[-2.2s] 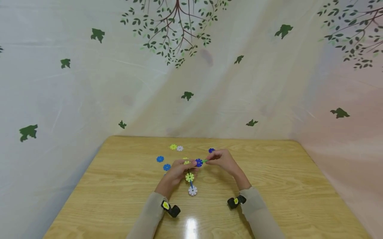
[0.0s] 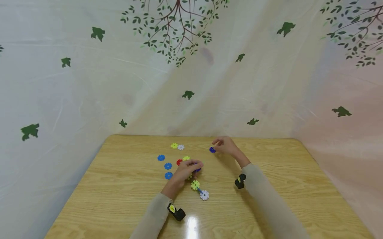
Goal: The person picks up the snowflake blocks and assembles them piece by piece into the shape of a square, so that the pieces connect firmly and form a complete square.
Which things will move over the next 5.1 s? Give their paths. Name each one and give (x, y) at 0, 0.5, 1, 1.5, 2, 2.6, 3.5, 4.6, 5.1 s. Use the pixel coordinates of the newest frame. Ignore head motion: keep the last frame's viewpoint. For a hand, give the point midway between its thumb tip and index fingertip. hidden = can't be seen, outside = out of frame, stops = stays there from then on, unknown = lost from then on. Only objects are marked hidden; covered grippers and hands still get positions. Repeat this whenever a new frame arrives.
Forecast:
dark blue snowflake block: (212, 150) (213, 152) (208, 152) (206, 154) (204, 155) (203, 156) (203, 158) (195, 165) (195, 162)
yellow snowflake block: (186, 158) (186, 158) (186, 158) (186, 158) (186, 158) (186, 158) (186, 158) (186, 158) (195, 159)
left hand: (204, 164) (203, 162) (203, 160) (203, 159) (202, 158) (202, 160) (204, 161) (196, 167) (196, 165)
right hand: (214, 146) (214, 152) (209, 150) (207, 152) (205, 153) (204, 154) (203, 156) (188, 157) (197, 160)

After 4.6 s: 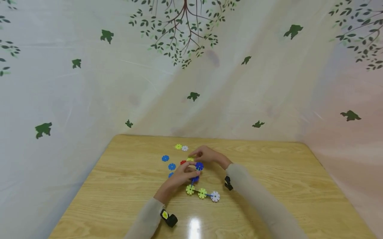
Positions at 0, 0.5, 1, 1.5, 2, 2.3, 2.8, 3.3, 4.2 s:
multicolored snowflake block assembly: (194, 182) (195, 179) (195, 174) (196, 171) (196, 171) (197, 172) (198, 175) stops
dark blue snowflake block: (199, 166) (199, 164) (196, 159) (197, 156) (197, 156) (197, 157) (198, 161) stops
yellow snowflake block: (190, 159) (199, 160) (204, 164) (207, 158) (205, 157) (203, 157) (204, 160) stops
left hand: (200, 168) (200, 166) (197, 160) (199, 157) (198, 157) (198, 157) (198, 161) stops
right hand: (192, 158) (202, 161) (206, 163) (209, 157) (206, 157) (205, 158) (205, 161) stops

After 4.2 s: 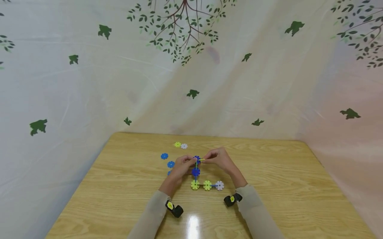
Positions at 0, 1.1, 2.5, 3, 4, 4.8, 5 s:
white snowflake block: (184, 146) (184, 146) (195, 152) (204, 157) (205, 159) stops
right hand: (203, 161) (190, 144) (196, 152) (205, 154) (206, 157) stops

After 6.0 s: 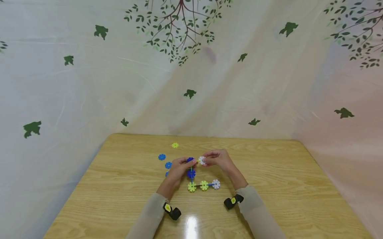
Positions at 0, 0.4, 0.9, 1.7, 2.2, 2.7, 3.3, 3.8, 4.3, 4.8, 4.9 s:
multicolored snowflake block assembly: (191, 175) (192, 174) (183, 172) (169, 174) (169, 175) (174, 174) (181, 171) stops
green snowflake block: (191, 168) (191, 168) (183, 165) (168, 167) (168, 168) (173, 166) hidden hidden hidden hidden hidden
dark blue snowflake block: (190, 160) (190, 159) (183, 157) (169, 159) (168, 161) (172, 158) (179, 156) stops
yellow snowflake block: (197, 162) (196, 161) (189, 160) (175, 161) (174, 161) hidden hidden hidden hidden (187, 157) (187, 156)
white snowflake block: (202, 161) (202, 160) (194, 158) (181, 159) (179, 160) (184, 158) (191, 156) stops
red snowflake block: hidden hidden hidden (179, 164) (182, 164) (191, 162) (197, 154) stops
left hand: (197, 161) (197, 160) (188, 158) (174, 160) (175, 158) (182, 156) (189, 154) (192, 152) (192, 151) (194, 154) (195, 154)
right hand: (204, 158) (204, 157) (195, 156) (184, 158) (183, 162) (193, 161) (199, 154) stops

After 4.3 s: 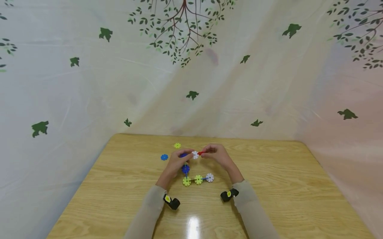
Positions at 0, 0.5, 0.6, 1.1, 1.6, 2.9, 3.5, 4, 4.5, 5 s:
multicolored snowflake block assembly: (186, 170) (186, 171) (186, 172) (187, 172) (186, 173) (186, 173) (179, 173) (175, 176) (174, 179) (176, 179)
white snowflake block: (196, 155) (195, 156) (195, 156) (195, 156) (195, 156) (194, 156) (188, 156) (184, 159) stops
red snowflake block: (202, 153) (201, 154) (201, 154) (201, 154) (201, 154) (199, 154) (193, 154) (189, 158) stops
left hand: (195, 152) (196, 155) (197, 155) (197, 155) (197, 155) (197, 155) (191, 154) (186, 158) (187, 160) (190, 161)
right hand: (202, 154) (202, 154) (202, 154) (202, 155) (202, 153) (200, 154) (195, 152) (186, 144) (179, 145) (181, 150)

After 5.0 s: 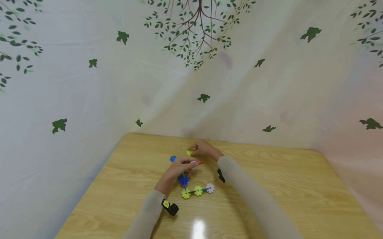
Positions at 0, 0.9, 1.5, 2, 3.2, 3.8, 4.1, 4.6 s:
yellow snowflake block: (190, 153) (212, 159) (209, 158) (208, 159) (207, 159) (206, 159) (205, 159) (198, 156)
left hand: (199, 164) (204, 163) (201, 161) (202, 161) (203, 159) (202, 160) (200, 161) (193, 159)
right hand: (190, 152) (212, 158) (210, 156) (209, 157) (209, 157) (208, 157) (208, 157) (201, 163)

